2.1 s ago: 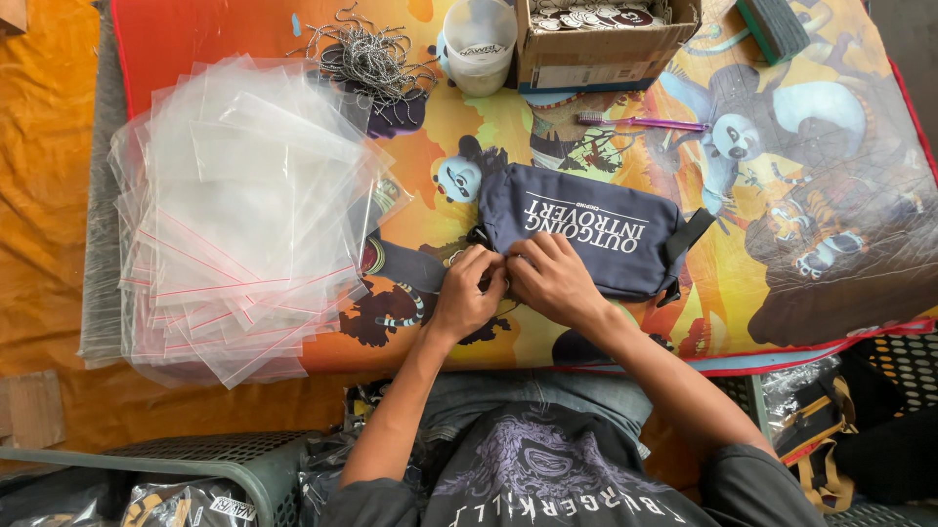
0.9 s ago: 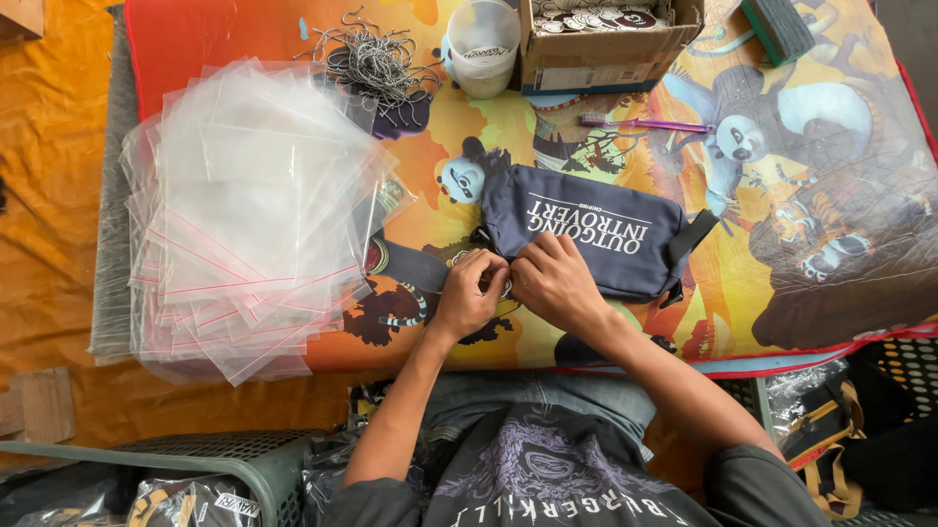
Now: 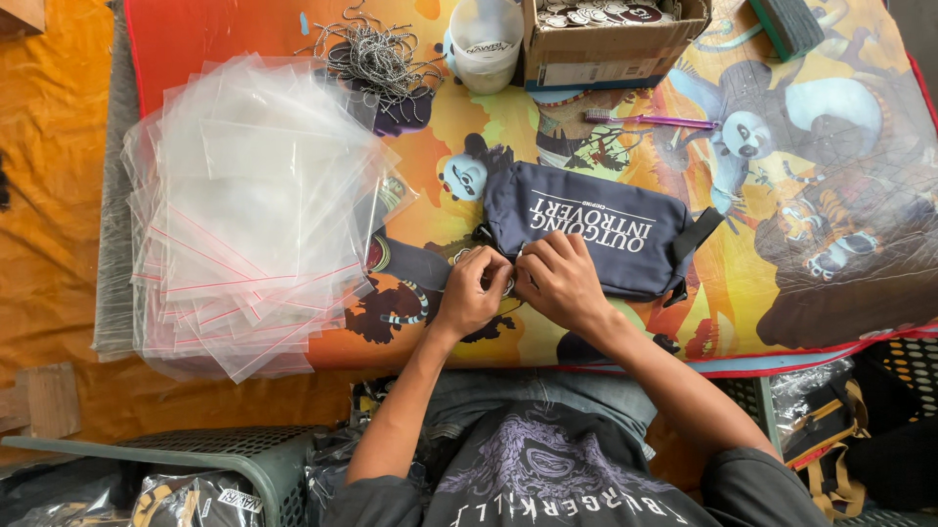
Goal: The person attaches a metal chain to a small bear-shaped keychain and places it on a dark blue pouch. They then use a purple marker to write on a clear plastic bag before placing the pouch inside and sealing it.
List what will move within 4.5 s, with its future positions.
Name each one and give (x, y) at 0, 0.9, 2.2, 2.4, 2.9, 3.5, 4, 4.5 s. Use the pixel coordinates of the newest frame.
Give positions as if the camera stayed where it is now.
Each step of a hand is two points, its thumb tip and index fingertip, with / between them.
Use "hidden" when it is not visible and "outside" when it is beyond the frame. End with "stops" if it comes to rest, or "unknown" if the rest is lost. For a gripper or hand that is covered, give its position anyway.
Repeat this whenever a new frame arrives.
dark blue pouch with white lettering: (588, 231) (586, 228) (589, 230) (589, 230) (587, 269) (663, 273) (766, 218) (804, 216)
bear-shaped keychain tag: (495, 283) (498, 286) (548, 239) (549, 240) (542, 251) (642, 209) (763, 151) (795, 151)
left hand: (509, 265)/(508, 274) (518, 304)/(484, 263) (563, 287)/(558, 296) (545, 280)/(551, 289) (532, 267)/(516, 266) (664, 235)/(634, 227) (706, 200)/(688, 176) (424, 243)/(419, 225)
right hand: (525, 263)/(521, 268) (548, 280)/(563, 230) (555, 222)/(556, 201) (564, 207)/(577, 165) (616, 241)/(623, 229) (690, 261)/(695, 229) (810, 205)/(848, 179) (531, 199)/(527, 166)

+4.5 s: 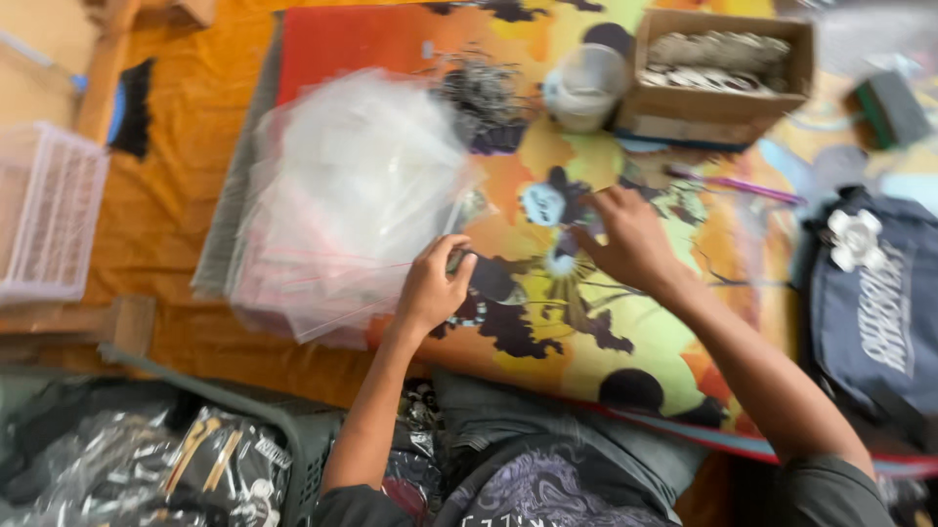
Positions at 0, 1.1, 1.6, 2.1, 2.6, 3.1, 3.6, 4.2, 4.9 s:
clear plastic zip bag: hidden (435, 239) (592, 287) (599, 280) (599, 285) (613, 280) stops
purple toothbrush: (736, 184) (736, 184) (736, 184) (736, 184) (736, 184) (736, 184) (701, 186) (611, 369) (609, 326)
left hand: (473, 259)/(471, 242) (417, 290)/(424, 280) (542, 290)/(560, 265) (605, 259)/(606, 207) (588, 216)/(584, 176) (579, 259)/(577, 222) (571, 250)/(580, 204) (559, 228)/(580, 197) (562, 221)/(581, 194)
right hand: (578, 235)/(578, 204) (444, 278)/(443, 277) (661, 321)/(646, 318) (631, 340)/(635, 296) (633, 347)/(636, 301) (717, 219)/(727, 185) (705, 211)/(706, 203) (609, 377)/(601, 373) (627, 337)/(623, 337)

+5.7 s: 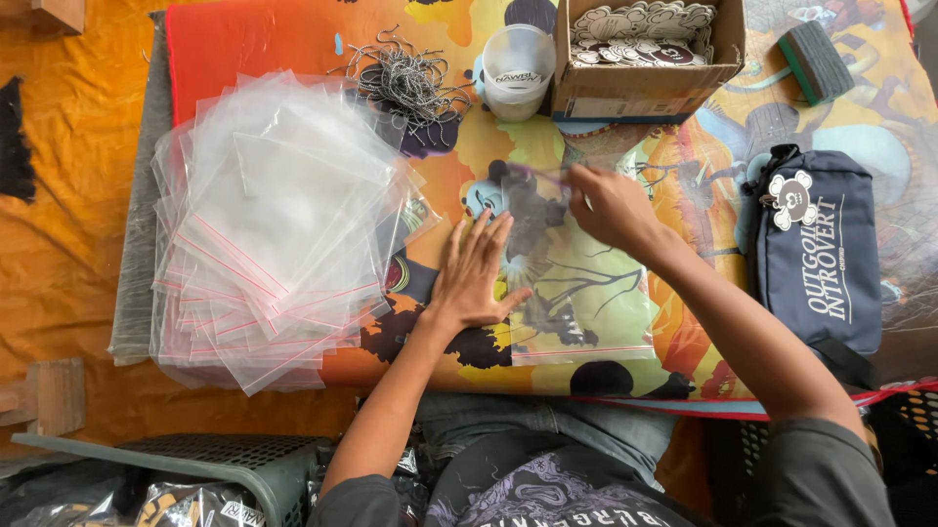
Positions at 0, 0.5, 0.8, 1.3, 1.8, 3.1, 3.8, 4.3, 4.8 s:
purple toothbrush: (554, 177) (591, 175) (580, 242) (589, 238) (590, 253) (646, 254) (590, 337) (629, 337) (691, 333)
right hand: (571, 192)/(568, 189) (601, 188)/(594, 183) (596, 252)/(586, 242) (608, 252)/(592, 238) (608, 270)/(589, 251) (656, 279)/(661, 253) (604, 359)/(591, 341) (634, 361)/(624, 339) (696, 365)/(693, 343)

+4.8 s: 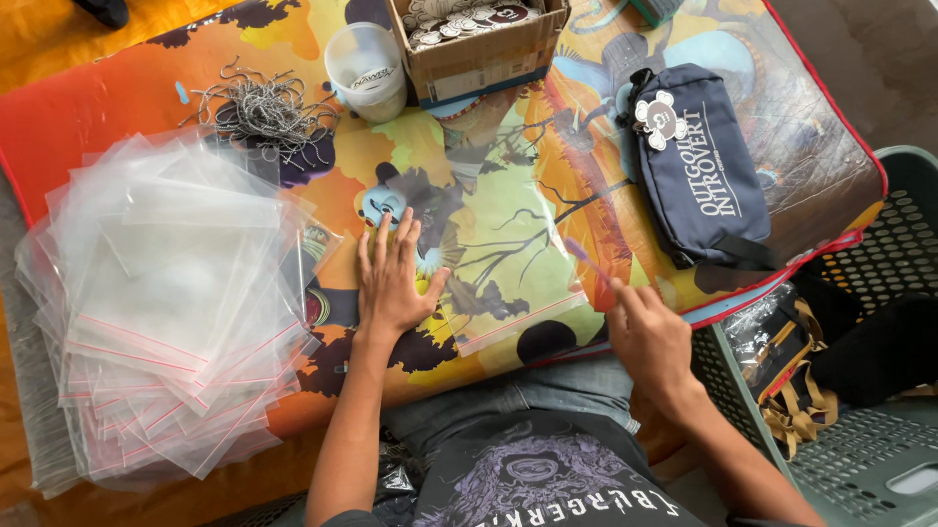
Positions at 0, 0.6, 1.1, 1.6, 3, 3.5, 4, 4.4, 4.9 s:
clear plastic zip bag: (491, 246) (491, 246) (491, 246) (491, 246) (491, 246) (491, 246) (494, 246) (494, 273) (495, 242)
purple toothbrush: (602, 275) (591, 315) (531, 337) (511, 303) (434, 166) (493, 172) (527, 166) (576, 208) (560, 153)
left hand: (447, 273)/(418, 225) (448, 273)/(420, 227) (446, 274)/(420, 228) (443, 276)/(417, 229) (457, 299)/(423, 233) (457, 296)/(429, 236) (459, 291)/(463, 267) (428, 252)/(435, 273) (430, 243)/(402, 223)
right hand: (619, 303)/(610, 283) (606, 339)/(598, 326) (550, 356)/(536, 345) (531, 314)/(516, 303) (446, 175)/(446, 169) (505, 186)/(496, 179) (535, 183)/(541, 171) (568, 262)/(577, 230) (541, 186)/(555, 172)

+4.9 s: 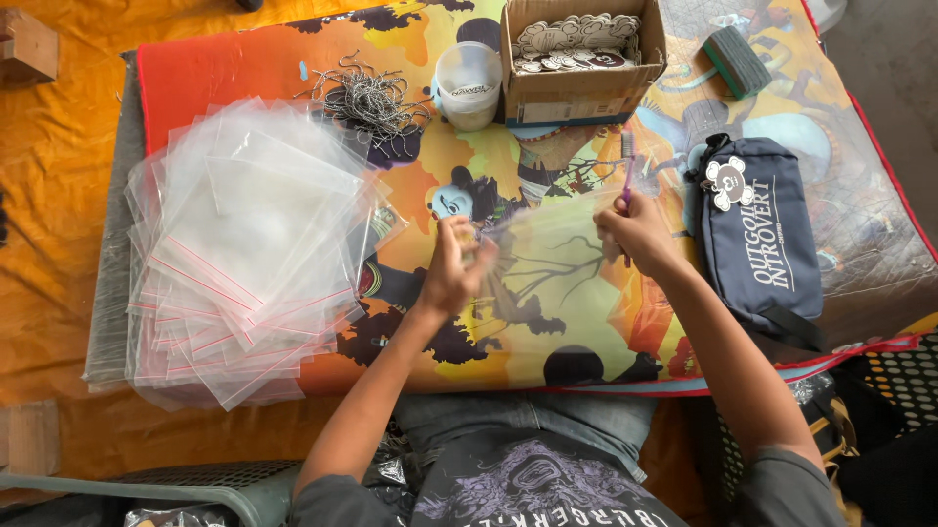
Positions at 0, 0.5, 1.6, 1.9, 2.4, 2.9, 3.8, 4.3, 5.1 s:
clear plastic zip bag: (550, 256) (552, 234) (546, 242) stops
purple toothbrush: (627, 190) (596, 181) (535, 320) (548, 276) (507, 178) (537, 194) (556, 235) (556, 265) (585, 276)
left hand: (496, 239)/(470, 218) (503, 251)/(500, 209) (482, 247)/(490, 216) (478, 250)/(486, 199) (504, 295)/(490, 224) (500, 294)/(483, 221) (501, 291)/(497, 234) stops
right hand: (601, 217)/(618, 207) (584, 201)/(606, 200) (554, 334)/(531, 319) (565, 285)/(553, 286) (516, 187)/(517, 183) (554, 210)/(551, 206) (570, 256)/(556, 237) (577, 291)/(553, 263) (604, 303)/(591, 279)

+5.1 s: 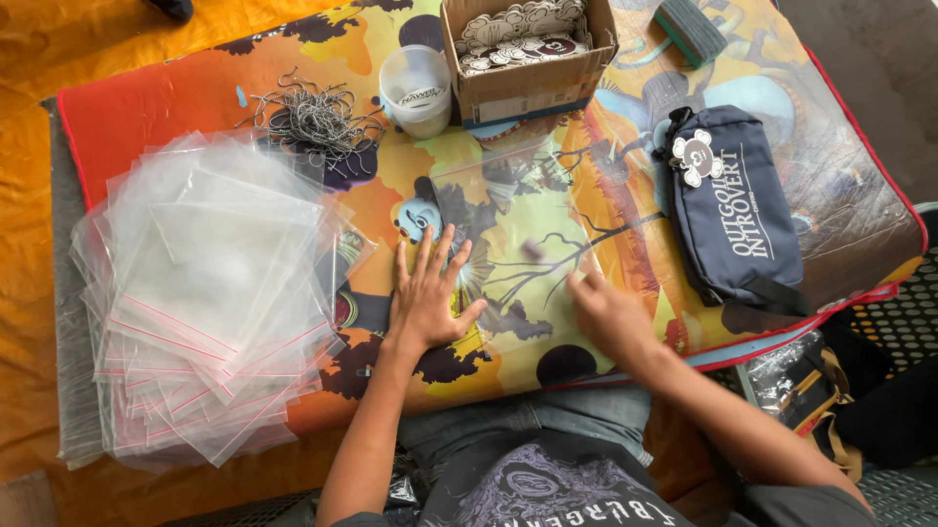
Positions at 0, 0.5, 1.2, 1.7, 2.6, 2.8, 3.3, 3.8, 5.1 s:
clear plastic zip bag: (520, 246) (520, 246) (520, 246) (520, 246) (520, 246) (520, 246) (520, 246) (520, 246) (526, 304)
purple toothbrush: (566, 275) (572, 299) (621, 305) (606, 359) (521, 345) (533, 296) (516, 297) (490, 229) (573, 135)
left hand: (485, 304)/(470, 245) (486, 305)/(471, 245) (486, 306)/(472, 245) (486, 306)/(471, 242) (469, 287)/(470, 246) (468, 286)/(470, 246) (491, 319)/(469, 241) (492, 325)/(462, 240) (464, 249)/(474, 261)
right hand: (588, 300)/(572, 277) (583, 328)/(574, 305) (633, 324)/(630, 308) (617, 382)/(610, 365) (546, 362)/(529, 351) (560, 314)/(537, 297) (536, 299)/(534, 307) (502, 236)/(497, 231) (578, 263)/(570, 260)

